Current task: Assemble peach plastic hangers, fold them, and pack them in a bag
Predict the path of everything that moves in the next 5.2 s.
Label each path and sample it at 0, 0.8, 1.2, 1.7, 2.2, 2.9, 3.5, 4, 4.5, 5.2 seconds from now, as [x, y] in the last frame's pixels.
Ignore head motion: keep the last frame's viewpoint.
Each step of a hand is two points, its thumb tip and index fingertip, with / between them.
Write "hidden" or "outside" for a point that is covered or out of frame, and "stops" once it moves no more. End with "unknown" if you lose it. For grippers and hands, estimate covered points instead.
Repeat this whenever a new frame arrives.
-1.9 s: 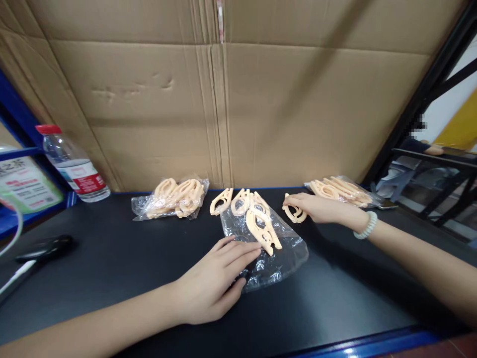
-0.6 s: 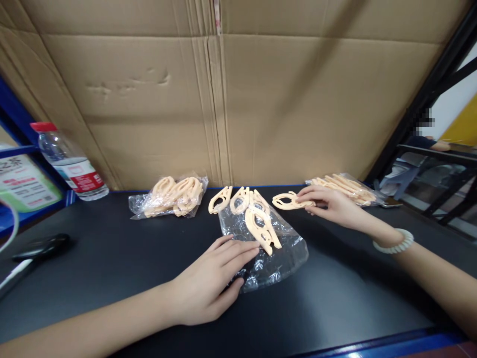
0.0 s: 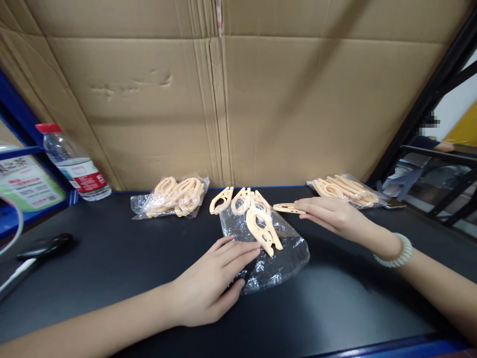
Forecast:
folded peach plastic hanger: [290, 209] [289, 208] [287, 233] [272, 256] [268, 258] [251, 241] [237, 226] [238, 226] [242, 228] [238, 234]
clear plastic bag: [267, 248] [267, 248] [267, 247] [264, 240] [265, 243] [265, 242] [262, 243] [260, 245] [261, 247] [259, 254]
left hand: [237, 280]/[267, 255] [238, 279]/[269, 254] [238, 279]/[270, 253] [239, 275]/[266, 244] [238, 275]/[263, 243] [240, 282]/[264, 246] [242, 283]/[269, 252] [240, 282]/[267, 260] [240, 286]/[271, 258] [238, 291]/[266, 276]
right hand: [305, 217]/[293, 209] [308, 210]/[294, 203] [329, 238]/[313, 224] [314, 298]/[280, 291] [309, 304]/[278, 280] [280, 286]/[261, 272] [265, 304]/[246, 251] [273, 300]/[257, 243] [272, 312]/[270, 252] [269, 301]/[270, 244]

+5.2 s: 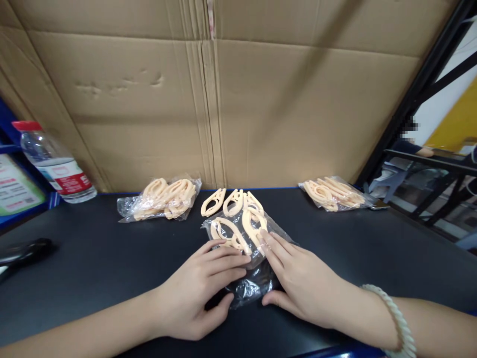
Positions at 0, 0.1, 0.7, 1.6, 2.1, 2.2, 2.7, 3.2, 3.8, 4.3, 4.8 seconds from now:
folded peach plastic hanger: [253, 202] [253, 202] [253, 202] [274, 220] [297, 229] [293, 265] [250, 240] [240, 240] stops
folded peach plastic hanger: [233, 203] [233, 203] [233, 203] [233, 203] [233, 203] [233, 203] [233, 203] [233, 203] [241, 203] [279, 197] [260, 211]
folded peach plastic hanger: [256, 229] [256, 231] [243, 243] [243, 243] [243, 243] [243, 243] [243, 243] [243, 243] [243, 243] [243, 243] hidden
left hand: [226, 294]/[255, 278] [226, 297]/[250, 283] [211, 258]/[211, 263] [220, 281]/[232, 280] [223, 288]/[239, 287] [223, 291]/[240, 285] [227, 287]/[241, 271] [226, 288]/[238, 278] [222, 290]/[235, 283] [220, 285]/[233, 282] [217, 277]/[237, 263]
right hand: [258, 303]/[260, 247] [258, 310]/[261, 261] [276, 206]/[259, 194] [289, 217]/[282, 217] [335, 225]/[332, 223] [348, 269]/[335, 267] [263, 267]/[261, 274] [255, 205]/[253, 210] [252, 200]/[244, 201] [297, 192]/[291, 191] unknown

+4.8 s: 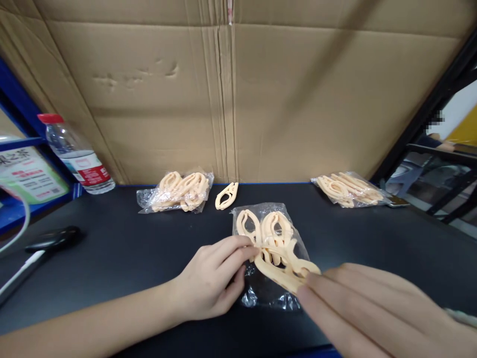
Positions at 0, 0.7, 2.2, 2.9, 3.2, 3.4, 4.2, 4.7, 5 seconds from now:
folded peach plastic hanger: [280, 204] [252, 225] hidden hidden hidden hidden hidden hidden hidden
folded peach plastic hanger: [227, 196] [227, 196] [289, 243] hidden hidden hidden hidden hidden hidden
clear plastic bag: [271, 253] [272, 248] [268, 244] [269, 234] [271, 233] [266, 228] [262, 225] stops
left hand: [240, 267]/[260, 254] [244, 275]/[265, 260] [243, 264]/[263, 250] [246, 272]/[256, 264] [247, 264]/[254, 271] [243, 263]/[249, 273] [245, 255]/[252, 260] [236, 241]/[241, 240] [237, 243]/[241, 252]

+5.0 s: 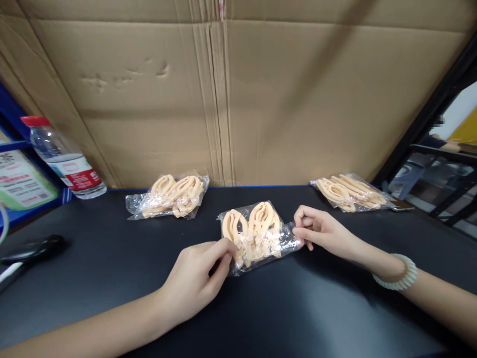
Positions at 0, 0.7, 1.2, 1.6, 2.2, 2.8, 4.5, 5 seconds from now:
clear plastic bag: [256, 236] [255, 234] [254, 231] [259, 237] [303, 245] [350, 184] stops
left hand: [228, 255]/[233, 265] [233, 274]/[235, 269] [228, 259]/[234, 267] [216, 257]/[235, 260] [266, 211]/[262, 225] [333, 168]/[327, 171] [158, 187]/[153, 184] [158, 177]/[151, 174]
right hand: [291, 230]/[301, 229] [302, 252]/[286, 237] [294, 239]/[287, 242] [311, 222]/[305, 231] [332, 180]/[329, 194] unknown

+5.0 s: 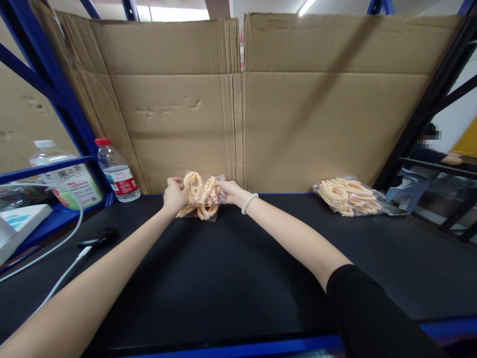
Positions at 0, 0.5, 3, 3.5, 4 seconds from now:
clear bag of peach hangers: [202, 192] [244, 205] [281, 227] stops
smartphone: [394, 210] [394, 210] [388, 205] [394, 191] [392, 187]
left hand: [188, 183]/[183, 181] [230, 196]/[225, 192] [260, 226]/[260, 214] stops
right hand: [210, 180]/[210, 183] [251, 199]/[251, 201] [376, 200]/[379, 198] [389, 205]/[410, 189] [390, 201]/[410, 185]

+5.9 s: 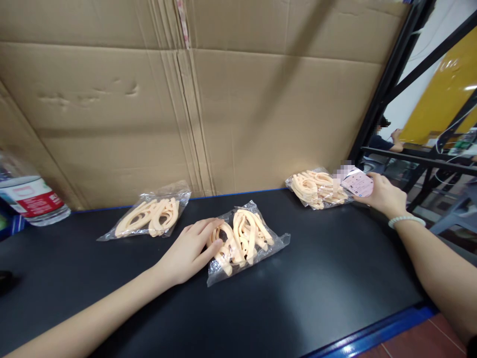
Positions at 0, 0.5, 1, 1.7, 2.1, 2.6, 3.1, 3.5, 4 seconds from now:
clear bag of peach hangers: [243, 242] [243, 241] [243, 242] [238, 260] [241, 259] [241, 261] [237, 262] [235, 264] [238, 259]
smartphone: [355, 181] [350, 187] [361, 198] [356, 204] stops
left hand: [221, 240]/[225, 225] [221, 240]/[225, 224] [220, 241]/[224, 224] [209, 224]/[211, 231] [215, 232]/[211, 243] [213, 230]/[206, 245] [211, 232]/[205, 247] stops
right hand: [352, 193]/[365, 176] [347, 194]/[355, 185] [357, 178]/[360, 177] [278, 251]/[263, 268] [284, 238]/[264, 244] [259, 260]/[242, 250] [233, 286]/[226, 258] [236, 289]/[223, 275] [237, 293]/[231, 266]

